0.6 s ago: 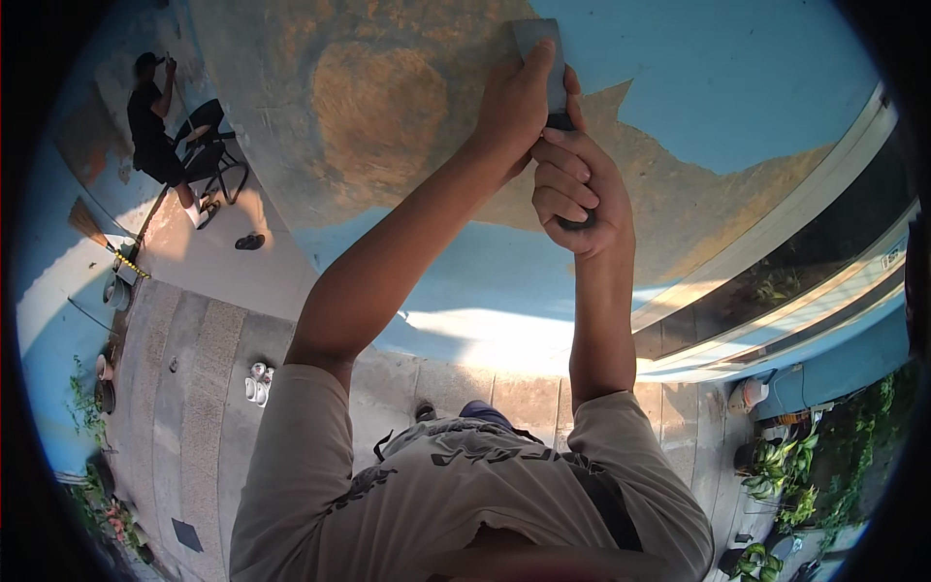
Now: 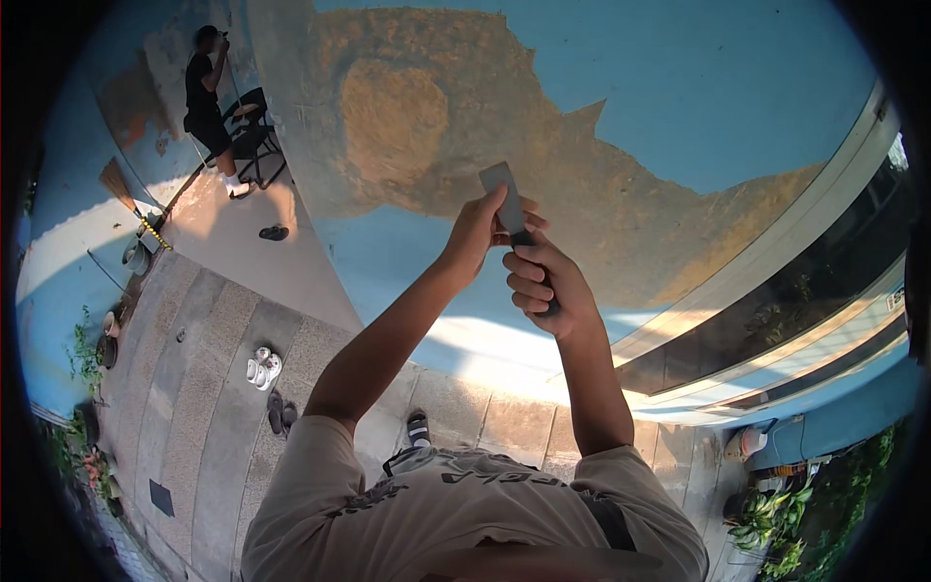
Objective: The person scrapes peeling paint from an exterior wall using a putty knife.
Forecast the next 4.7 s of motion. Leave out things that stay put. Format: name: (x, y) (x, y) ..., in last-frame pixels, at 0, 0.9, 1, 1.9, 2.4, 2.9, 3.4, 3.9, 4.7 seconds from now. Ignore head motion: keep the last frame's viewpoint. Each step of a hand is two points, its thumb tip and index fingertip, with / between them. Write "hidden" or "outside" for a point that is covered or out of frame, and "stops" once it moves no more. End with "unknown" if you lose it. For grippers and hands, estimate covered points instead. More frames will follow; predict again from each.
metal putty knife with black handle: (519, 234) (510, 256) (510, 256) (554, 166) (531, 141) (524, 138) (527, 126) stops
left hand: (498, 183)/(528, 206) (511, 257)/(545, 252) (513, 257)/(544, 252) (537, 146)/(570, 139) (513, 108)/(530, 89) (514, 95)/(513, 88) (519, 83)/(516, 80) stops
right hand: (525, 242)/(525, 230) (515, 288)/(526, 260) (517, 287)/(531, 258) (550, 212)/(551, 166) (531, 172)/(530, 133) (508, 171)/(517, 140) (512, 164)/(523, 131) (509, 159)/(521, 119) (513, 153)/(523, 123)

